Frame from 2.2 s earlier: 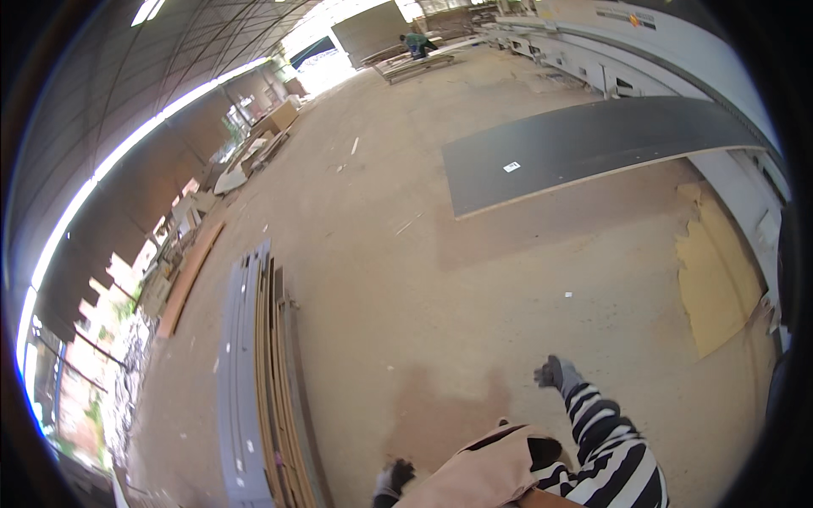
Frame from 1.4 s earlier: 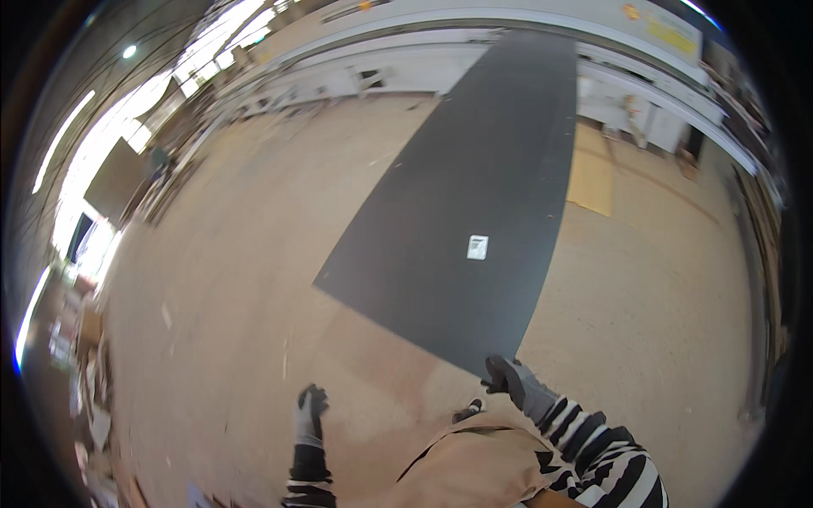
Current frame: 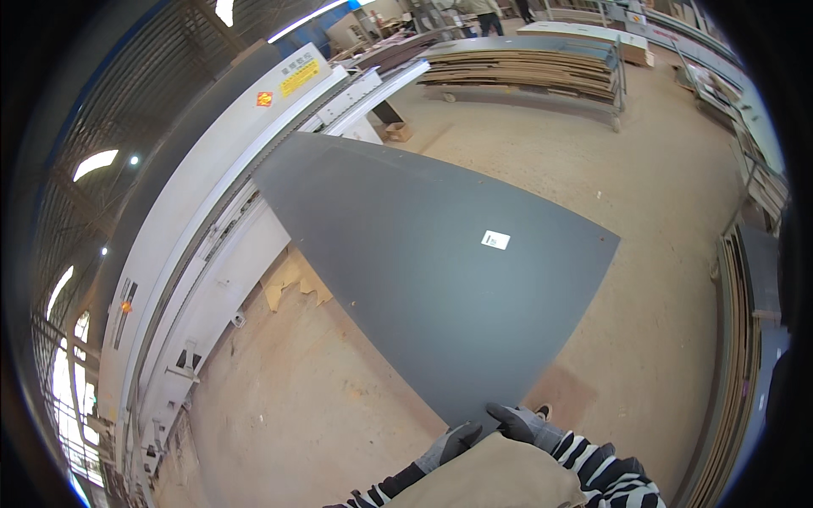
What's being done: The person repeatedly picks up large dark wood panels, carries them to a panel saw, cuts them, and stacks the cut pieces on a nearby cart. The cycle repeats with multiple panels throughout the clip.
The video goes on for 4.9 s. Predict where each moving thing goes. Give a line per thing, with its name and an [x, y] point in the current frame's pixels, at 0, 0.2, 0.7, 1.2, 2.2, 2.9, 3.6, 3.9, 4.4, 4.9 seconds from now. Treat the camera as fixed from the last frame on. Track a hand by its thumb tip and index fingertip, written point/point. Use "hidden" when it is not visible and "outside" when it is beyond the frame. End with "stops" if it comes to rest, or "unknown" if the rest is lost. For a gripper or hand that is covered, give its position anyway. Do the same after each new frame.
large dark gray wood panel: [426, 241] [408, 252] [376, 239] [396, 147] [434, 97] [419, 83] [443, 69] [451, 55] [463, 47] [468, 42]
left hand: [477, 423]/[489, 421] [475, 423]/[489, 421] [428, 370]/[439, 374] [368, 218]/[384, 229] [430, 148]/[442, 150] [421, 112]/[430, 112] [394, 84]/[401, 87] [404, 73]/[411, 78] [422, 60]/[429, 64] [443, 49]/[449, 50]
right hand: [491, 405]/[480, 415] [499, 401]/[486, 410] [515, 380]/[502, 373] [572, 289]/[563, 289] [639, 211]/[650, 219] [506, 80]/[516, 78] [502, 62]/[513, 68] [508, 53]/[518, 61] [519, 39]/[529, 46] [533, 28]/[542, 34]

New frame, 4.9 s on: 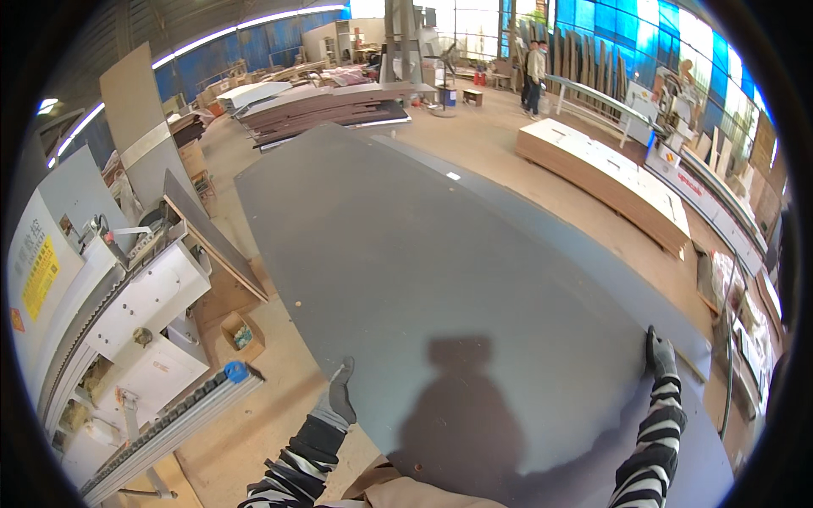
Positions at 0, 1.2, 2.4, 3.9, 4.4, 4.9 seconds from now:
large dark gray wood panel: [457, 311] [587, 311] [581, 308] [532, 412] stops
left hand: [350, 357]/[372, 354] [425, 272]/[435, 284] [389, 297]/[386, 313] outside outside unknown
right hand: [653, 325]/[654, 341] [597, 251]/[603, 269] [552, 266]/[570, 258] outside outside unknown

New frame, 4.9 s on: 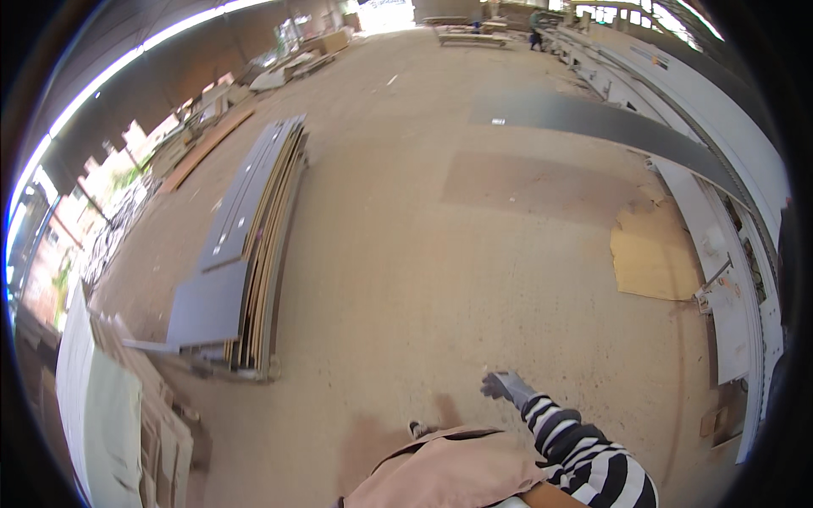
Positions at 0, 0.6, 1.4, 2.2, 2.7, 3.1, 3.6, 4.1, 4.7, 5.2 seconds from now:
large dark gray wood panel: [610, 124] [610, 124] [610, 124] [575, 172] [580, 187] [607, 195] [653, 203] [699, 248] [698, 369] [696, 410]
left hand: [347, 489]/[347, 494] [359, 268]/[363, 273] [457, 116]/[460, 114] [501, 128]/[499, 136] [495, 141]/[491, 148] [544, 165]/[540, 172] [623, 206]/[620, 212] [628, 232]/[619, 234] [735, 282]/[733, 287] [750, 318]/[742, 330]
right hand: [489, 374]/[482, 381] [496, 243]/[485, 249] [487, 176]/[478, 183] [471, 176]/[475, 179] [480, 147]/[482, 156] [471, 173]/[470, 177] [445, 201]/[434, 205] [501, 306]/[479, 311] [690, 415]/[686, 435] [693, 480]/[671, 490]

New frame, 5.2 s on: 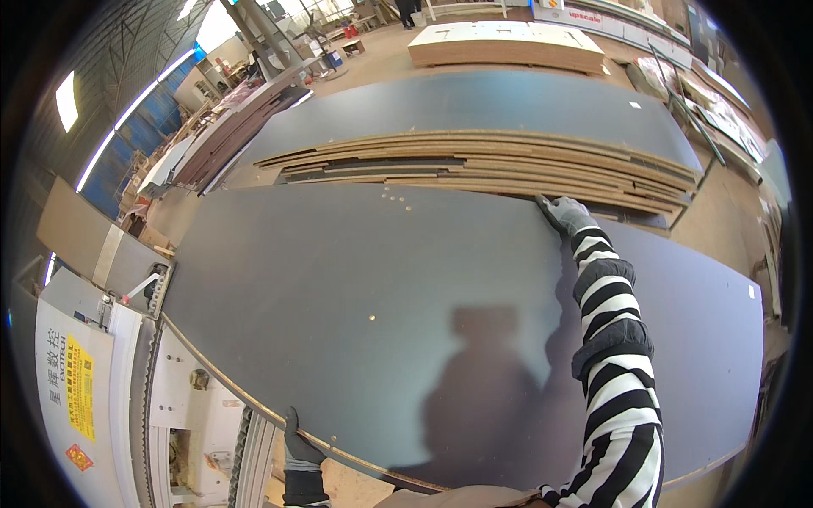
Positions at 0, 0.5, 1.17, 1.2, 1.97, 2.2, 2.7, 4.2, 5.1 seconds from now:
large dark gray wood panel: [451, 317] [414, 227] [408, 148] [408, 146] [452, 133] [455, 130] [452, 139] [404, 179] [342, 136]
left hand: [290, 408]/[311, 397] [313, 308]/[330, 300] [349, 191]/[358, 189] [347, 187]/[356, 185] [344, 158]/[355, 168] [346, 162]/[358, 172] [342, 164]/[349, 175] [345, 183]/[350, 192] [340, 175]/[341, 187]
right hand: [541, 197]/[557, 207] [547, 132]/[560, 141] [530, 83]/[547, 92] [524, 80]/[541, 90] [452, 71]/[466, 77] [442, 67]/[457, 72] [438, 86]/[452, 79] [462, 94]/[474, 92] [366, 128]/[362, 126]

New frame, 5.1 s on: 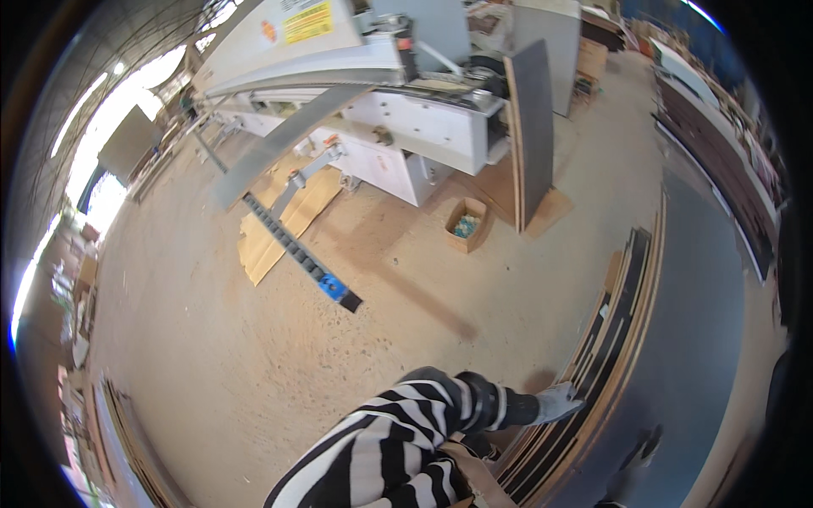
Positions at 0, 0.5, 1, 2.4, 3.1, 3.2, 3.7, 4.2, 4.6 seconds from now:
small dark gray wood panel: [286, 133] [286, 133] [286, 133] [525, 406] outside outside outside outside [132, 474]
left hand: [580, 402]/[570, 394] [339, 291]/[351, 290] [276, 317]/[287, 318] [280, 144]/[292, 132] [634, 445]/[645, 442] [643, 494]/[649, 490] unknown
right hand: [648, 438]/[658, 427] [546, 336]/[538, 342] [468, 208]/[465, 216] [611, 460]/[618, 406] outside outside outside [179, 485]/[181, 497] [131, 459]/[136, 460]

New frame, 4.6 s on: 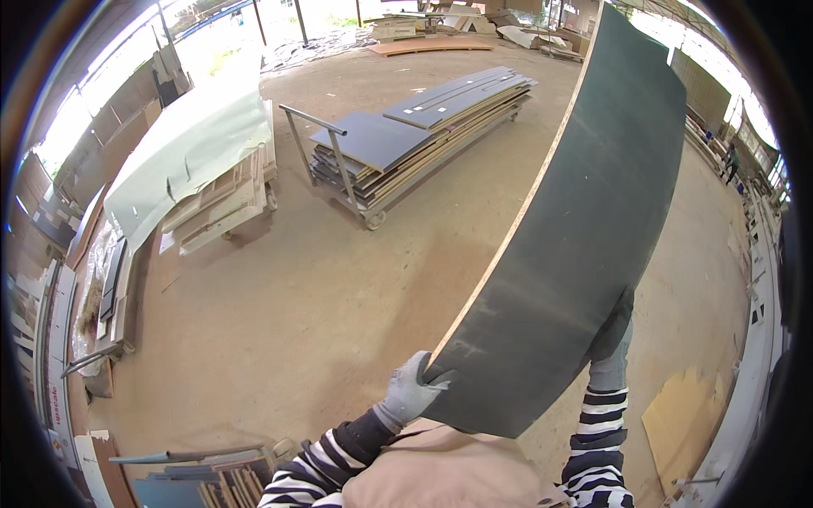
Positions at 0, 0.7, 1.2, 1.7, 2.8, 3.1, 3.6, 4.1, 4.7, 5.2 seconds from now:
small dark gray wood panel: [578, 241] [420, 138] [380, 125] [374, 138] hidden hidden hidden hidden hidden hidden
left hand: [448, 381]/[435, 364] [422, 195]/[419, 206] [397, 154]/[398, 164] [415, 169]/[405, 185] [539, 427]/[533, 427] [573, 436]/[566, 432] unknown
right hand: [631, 291]/[606, 275] [460, 134]/[454, 145] [398, 116]/[401, 125] [410, 151]/[413, 146] [317, 388]/[331, 389] outside outside unknown

